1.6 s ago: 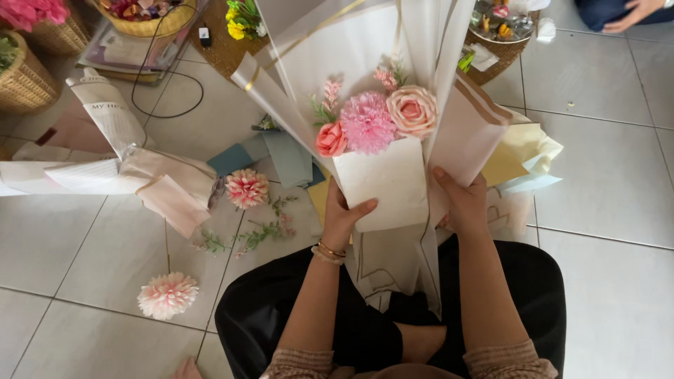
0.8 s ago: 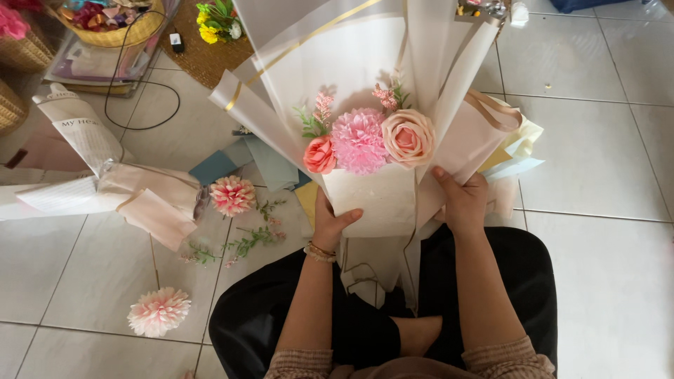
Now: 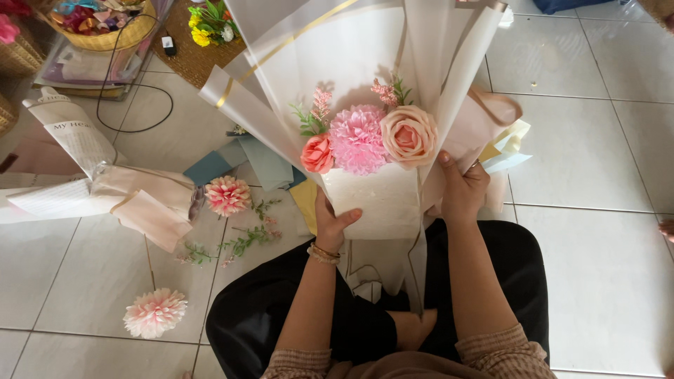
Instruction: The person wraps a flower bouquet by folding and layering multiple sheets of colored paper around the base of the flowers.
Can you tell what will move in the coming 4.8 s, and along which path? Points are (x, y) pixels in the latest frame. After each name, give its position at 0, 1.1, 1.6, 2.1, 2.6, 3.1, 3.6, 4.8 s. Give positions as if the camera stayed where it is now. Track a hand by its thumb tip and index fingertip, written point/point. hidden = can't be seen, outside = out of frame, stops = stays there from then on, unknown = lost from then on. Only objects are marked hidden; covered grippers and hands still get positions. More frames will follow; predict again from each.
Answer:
flower bouquet on foam block with white wrapping: (359, 142) (354, 136) (360, 136) (378, 146) (372, 149) (375, 154) (374, 151) (368, 128)
pink wrapping paper with bronze edge: (472, 135) (459, 137) (456, 137) (483, 146) (484, 154) (486, 159) (490, 159) (467, 148)
left hand: (363, 215)/(335, 172) (368, 209)/(334, 172) (372, 209)/(334, 170) (380, 219)/(347, 174) (368, 222)/(346, 183) (367, 222)/(348, 181) (366, 220)/(348, 183) (375, 206)/(349, 175)
right hand: (444, 156)/(445, 159) (456, 158)/(453, 166) (461, 160)/(453, 171) (489, 135)/(494, 145) (514, 131)/(517, 130) (527, 129)/(525, 123) (531, 127)/(538, 140) (462, 165)/(464, 160)

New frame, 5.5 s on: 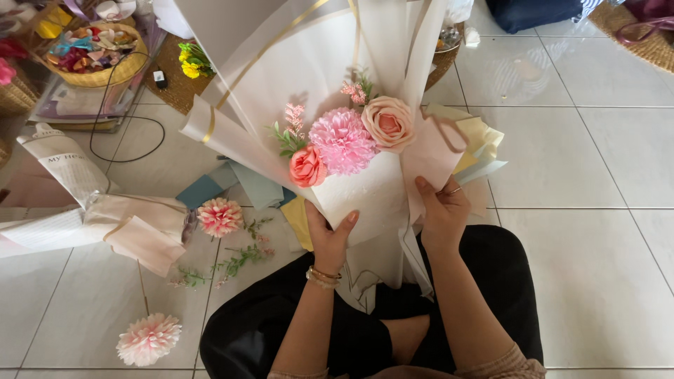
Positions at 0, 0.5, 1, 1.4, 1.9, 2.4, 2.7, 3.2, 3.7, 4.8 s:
pink wrapping paper with bronze edge: (433, 158) (438, 143) (444, 138) (440, 137) (438, 136) (437, 137) (439, 139) (443, 139) (454, 142) (450, 142)
left hand: (356, 214)/(325, 185) (360, 217)/(326, 187) (364, 219)/(325, 184) (363, 224)/(321, 184) (366, 223)/(326, 181) (359, 223)/(326, 185) (359, 223)/(322, 184) (357, 229)/(319, 185) (351, 223)/(316, 183) (368, 220)/(319, 189)
right hand: (422, 182)/(426, 177) (413, 183)/(422, 188) (437, 169)/(432, 186) (434, 168)/(430, 181) (423, 179)/(422, 193) (409, 198)/(414, 198) (421, 192)/(425, 203) (422, 183)/(426, 189) (434, 171)/(435, 183) (421, 190)/(422, 196)

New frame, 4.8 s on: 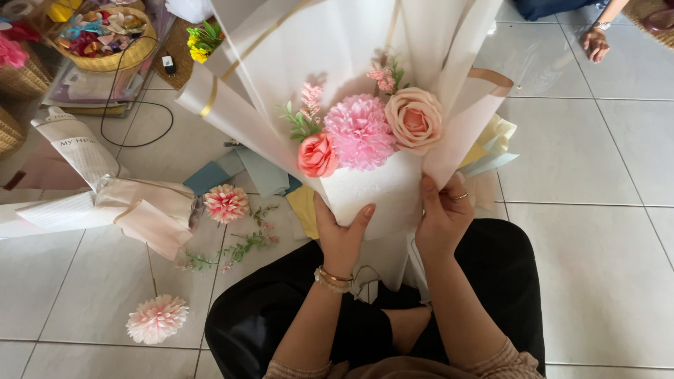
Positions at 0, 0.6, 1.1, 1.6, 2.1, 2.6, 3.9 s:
flower bouquet on foam block with white wrapping: (360, 135) (364, 134) (371, 141) (351, 135) (348, 135) (348, 136) (330, 117)
pink wrapping paper with bronze edge: (461, 132) (461, 127) (463, 120) (441, 122) (438, 122) (439, 121) (389, 142)
left hand: (374, 210)/(325, 178) (378, 212)/(327, 180) (380, 219)/(327, 188) (367, 213)/(322, 188) (372, 213)/(318, 174) (370, 214)/(313, 177) (341, 179)/(325, 160)
right hand: (429, 181)/(430, 188) (424, 181)/(431, 194) (434, 169)/(436, 179) (412, 187)/(419, 185) (424, 180)/(424, 189) (415, 183)/(416, 195) (377, 214)/(389, 187)

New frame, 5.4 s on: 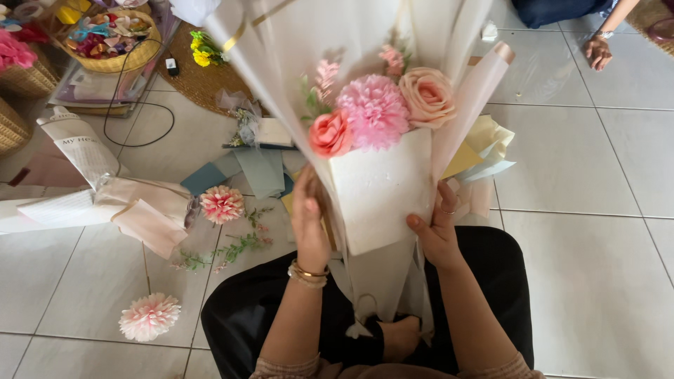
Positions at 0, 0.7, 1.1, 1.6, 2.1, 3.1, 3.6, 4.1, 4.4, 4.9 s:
flower bouquet on foam block with white wrapping: (372, 115) (374, 97) (348, 100) (337, 96) (343, 96) (327, 127) (331, 128) (341, 114) (340, 113) (335, 113)
pink wrapping paper with bronze edge: (464, 113) (469, 93) (431, 102) (411, 98) (420, 101) (404, 122) (408, 118) (427, 109) (427, 107) (420, 107)
left hand: (310, 199)/(312, 166) (321, 184)/(317, 163) (347, 188)/(311, 161) (341, 176)/(303, 152) (345, 172)/(308, 148) (296, 176)/(300, 164) (292, 178)/(301, 175) (322, 191)/(302, 163) (338, 182)/(309, 158) (337, 183)/(306, 158)
right hand: (414, 221)/(440, 186) (414, 205)/(441, 174) (390, 201)/(411, 175) (374, 191)/(390, 165) (374, 188)/(396, 162) (375, 207)/(394, 177) (369, 207)/(391, 176) (374, 199)/(391, 179) stops

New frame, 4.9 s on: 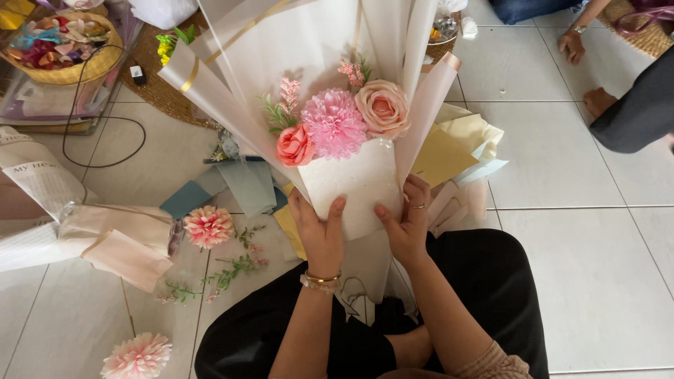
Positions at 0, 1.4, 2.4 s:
flower bouquet on foam block with white wrapping: (334, 126) (346, 130) (348, 129)
pink wrapping paper with bronze edge: (425, 116) (430, 126) (424, 132)
right hand: (380, 211)/(397, 193) (401, 191)/(409, 199) (397, 194)/(404, 187)

